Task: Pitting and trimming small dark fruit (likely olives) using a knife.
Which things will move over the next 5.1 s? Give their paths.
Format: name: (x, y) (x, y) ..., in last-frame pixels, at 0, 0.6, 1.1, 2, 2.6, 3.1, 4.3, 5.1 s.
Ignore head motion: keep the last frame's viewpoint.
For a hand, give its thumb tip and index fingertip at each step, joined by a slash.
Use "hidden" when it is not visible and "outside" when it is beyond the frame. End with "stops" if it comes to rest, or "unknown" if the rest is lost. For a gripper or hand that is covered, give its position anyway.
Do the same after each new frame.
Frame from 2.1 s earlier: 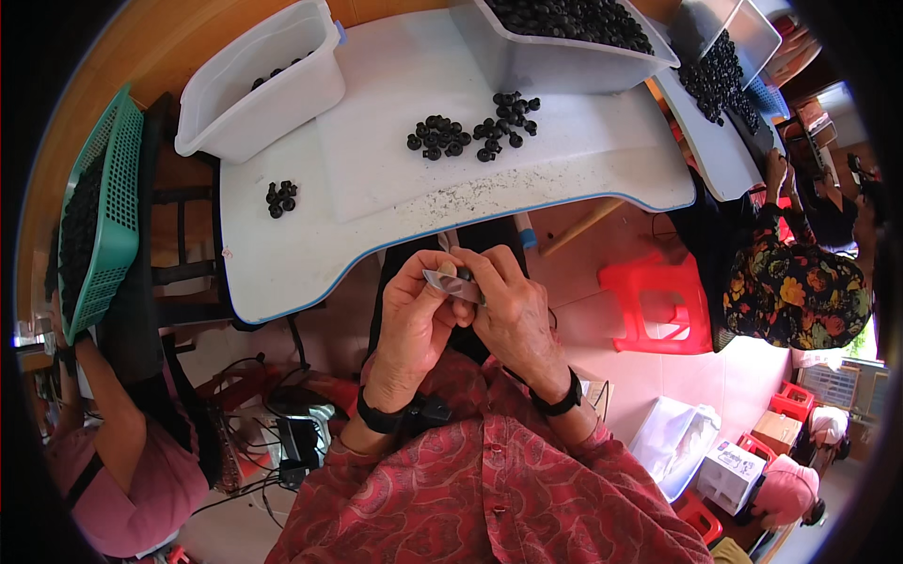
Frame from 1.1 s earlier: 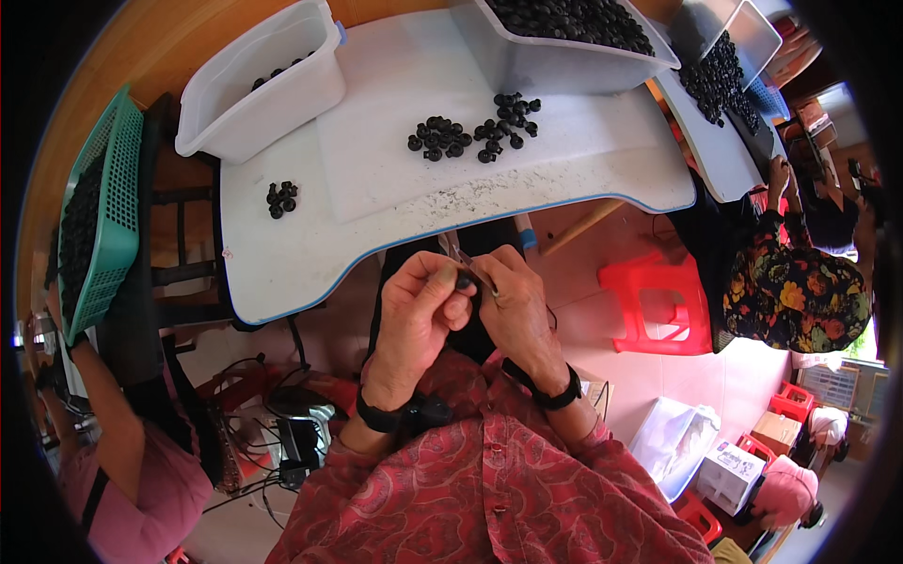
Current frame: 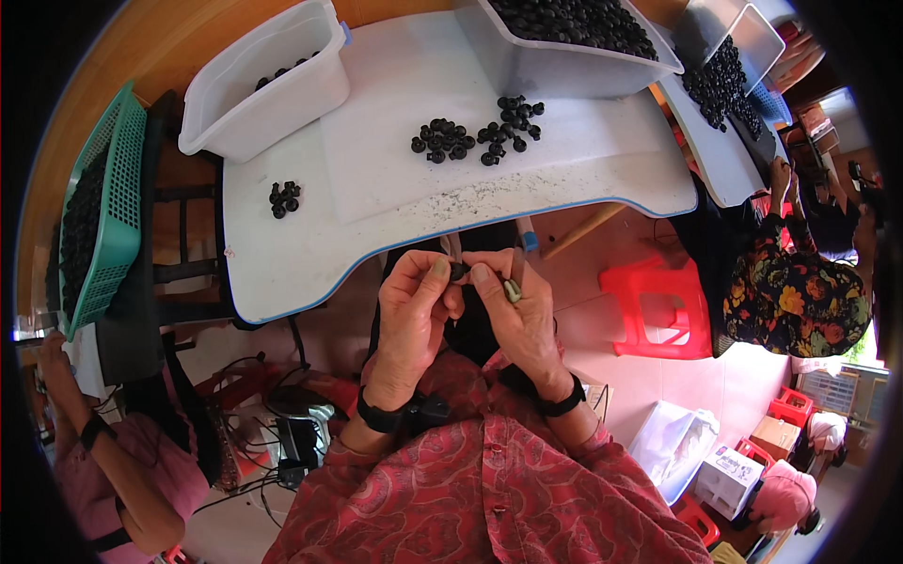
small knife with pale green handle: (514, 283) (523, 276) (520, 271) (514, 278) (513, 278) (511, 280) (543, 267) (489, 287)
small dark fruit: (459, 271) (462, 280) (468, 283) (370, 199) hidden hidden hidden hidden
left hand: (440, 262)/(448, 265) (450, 270)/(455, 270) (455, 273)/(459, 275) (349, 187)/(365, 196) (300, 92)/(310, 92) (443, 164)/(435, 154) (472, 257)/(483, 243) (461, 267)/(470, 252)
right hand: (481, 272)/(477, 255) (474, 276)/(472, 281) (480, 266)/(478, 278) (474, 275)/(476, 282) (475, 274)/(477, 280) (474, 272)/(477, 278) (498, 259)/(494, 259) (489, 284)/(478, 248)

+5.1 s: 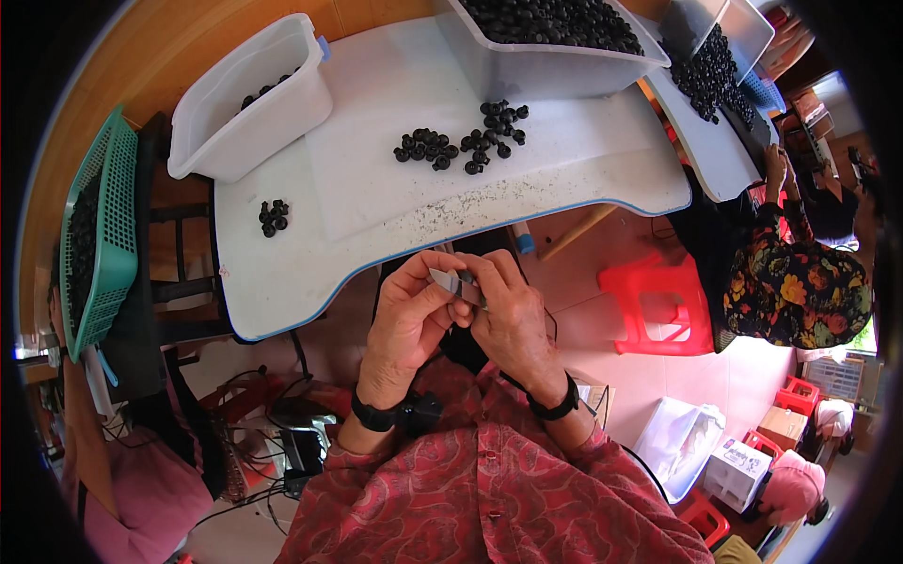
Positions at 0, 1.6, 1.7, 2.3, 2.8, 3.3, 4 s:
small knife with pale green handle: (477, 298) (520, 288) (515, 289) (476, 313) (483, 293) (482, 317) (520, 294)
small dark fruit: (464, 278) (465, 286) (465, 286) (464, 297) (479, 337) (472, 304) (474, 311)
left hand: (446, 279)/(456, 263) (448, 284)/(453, 280) (448, 283)/(453, 280) (442, 298)/(452, 287) (465, 332)/(471, 325) (453, 309)/(458, 296) (460, 305)/(462, 300)
right hand: (478, 294)/(464, 259) (480, 283)/(478, 276) (481, 283)/(479, 274) (475, 310)/(461, 273) (486, 303)/(474, 279) (484, 315)/(469, 283) (494, 291)/(482, 276)

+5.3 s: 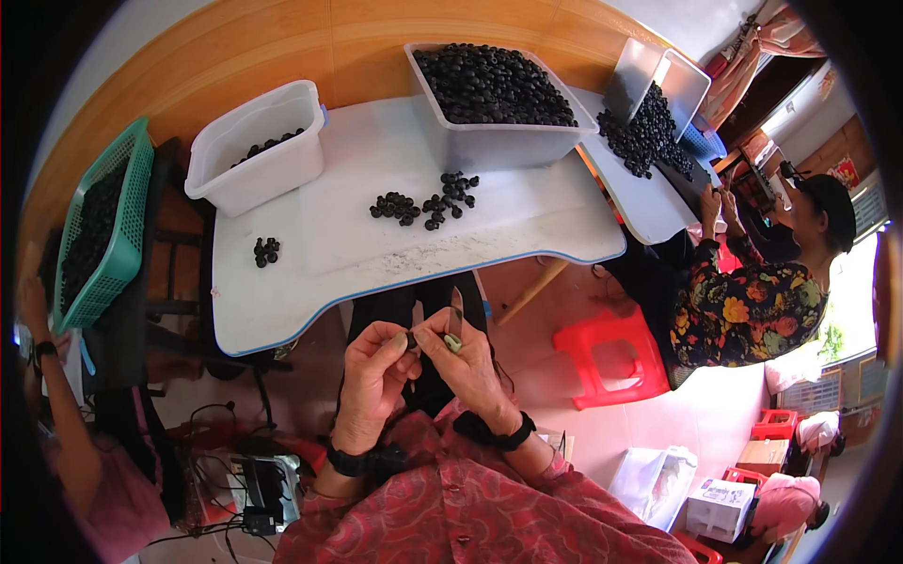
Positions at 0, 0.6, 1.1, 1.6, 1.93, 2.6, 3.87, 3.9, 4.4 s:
small knife with pale green handle: (454, 336) (450, 320) (454, 307) (450, 303) (447, 298) (460, 274) (410, 298) stops
small dark fruit: (411, 340) (356, 262) hidden hidden hidden hidden hidden hidden hidden
small dark fruit: (375, 211) (375, 211) (375, 211) (379, 214) (372, 225) (411, 273) (402, 277) stops
left hand: (400, 336)/(402, 335) (345, 258)/(350, 264) (325, 170)/(328, 171) (381, 220)/(373, 215) (379, 230)/(374, 225) (405, 277)/(408, 270) (390, 285)/(394, 275) stops
right hand: (419, 337)/(421, 335) (413, 316)/(418, 323) (418, 303)/(423, 311) (415, 301)/(418, 309) (415, 296)/(419, 303) (426, 270)/(422, 275) (411, 298)/(402, 271) stops

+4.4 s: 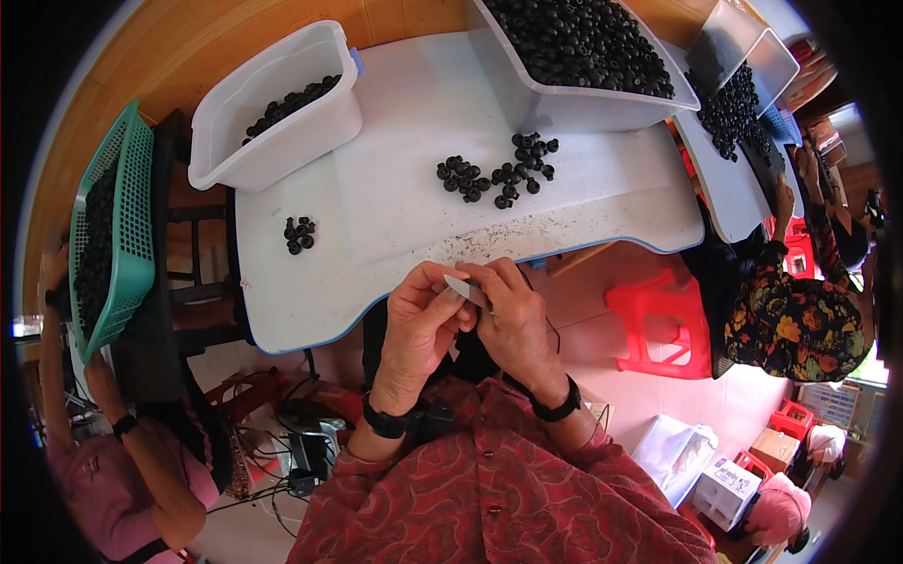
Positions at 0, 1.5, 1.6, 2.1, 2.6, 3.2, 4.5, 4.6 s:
small knife with pale green handle: (481, 299) (493, 302) (486, 305) (476, 302) (474, 303) (470, 303) (526, 285) (521, 286)
left hand: (455, 290)/(460, 276) (446, 282)/(449, 279) (449, 286)/(452, 280) (447, 287)/(453, 280) (444, 291)/(451, 280) (446, 287)/(451, 284) (447, 289)/(453, 291) (436, 276)/(443, 278)
right hand: (478, 297)/(467, 265) (484, 296)/(473, 276) (484, 305)/(469, 277) (478, 303)/(464, 275) (477, 303)/(462, 276) (472, 303)/(462, 272) (481, 289)/(476, 293) (479, 289)/(476, 295)

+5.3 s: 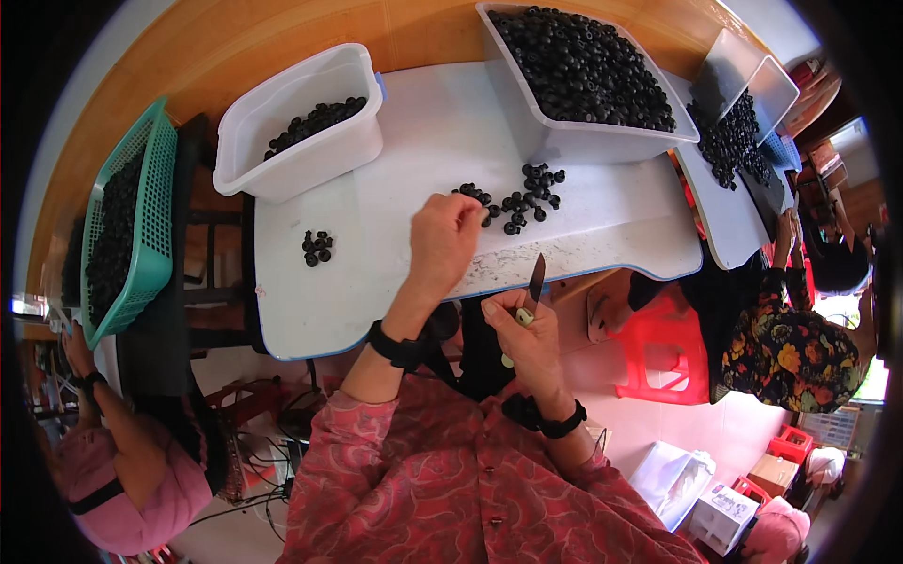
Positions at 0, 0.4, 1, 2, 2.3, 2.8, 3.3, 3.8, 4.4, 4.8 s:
small knife with pale green handle: (528, 309) (527, 307) (525, 309) (505, 324) (487, 325) (485, 325) (521, 314) (534, 317) (529, 323) (536, 331)
small dark fruit: hidden hidden (471, 253) (474, 304) (479, 307) (477, 310) (471, 318) (475, 321) (477, 314) (486, 326)
left hand: (478, 208)/(474, 202) (491, 229)/(485, 215) (477, 262)/(468, 247) (457, 300)/(469, 293) (460, 305)/(469, 295) (459, 311)/(469, 300) (459, 315)/(466, 313) (463, 314)/(467, 314) (464, 308)/(468, 306) (479, 328)/(482, 314)
right hand: (490, 306)/(490, 311) (491, 307)/(491, 310) (491, 307)/(489, 309) (492, 314)/(486, 298) (488, 326)/(477, 293) (482, 327)/(475, 295) (495, 307)/(486, 297) (490, 315)/(490, 320) (492, 316)/(483, 310) (498, 321)/(496, 323)

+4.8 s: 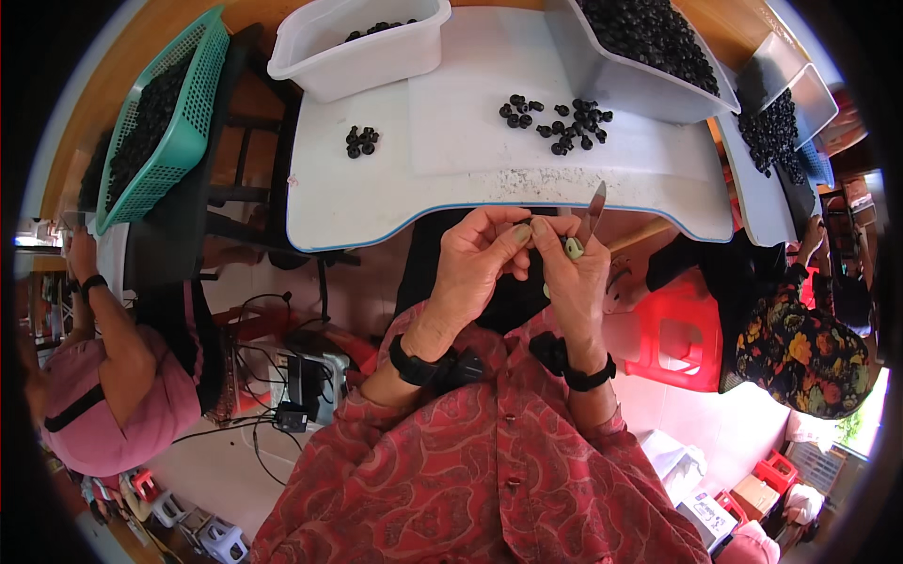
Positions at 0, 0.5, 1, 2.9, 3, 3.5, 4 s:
small knife with pale green handle: (578, 241) (568, 260) (576, 263) (582, 228) (580, 228) (574, 224) (588, 223)
small dark fruit: (529, 228) (523, 244) (522, 254) (521, 215) (520, 214) (409, 57) hidden
left hand: (522, 227)/(525, 217) (516, 235)/(523, 229) (511, 245)/(523, 241) (506, 200)/(516, 211) (505, 201)/(514, 213) (391, 49)/(403, 59) (540, 136)/(535, 134)
right hand: (542, 224)/(538, 228) (535, 239)/(540, 248) (539, 252)/(533, 254) (542, 212)/(538, 210) (541, 213)/(537, 211) (536, 210)/(535, 219) (557, 207)/(554, 213)

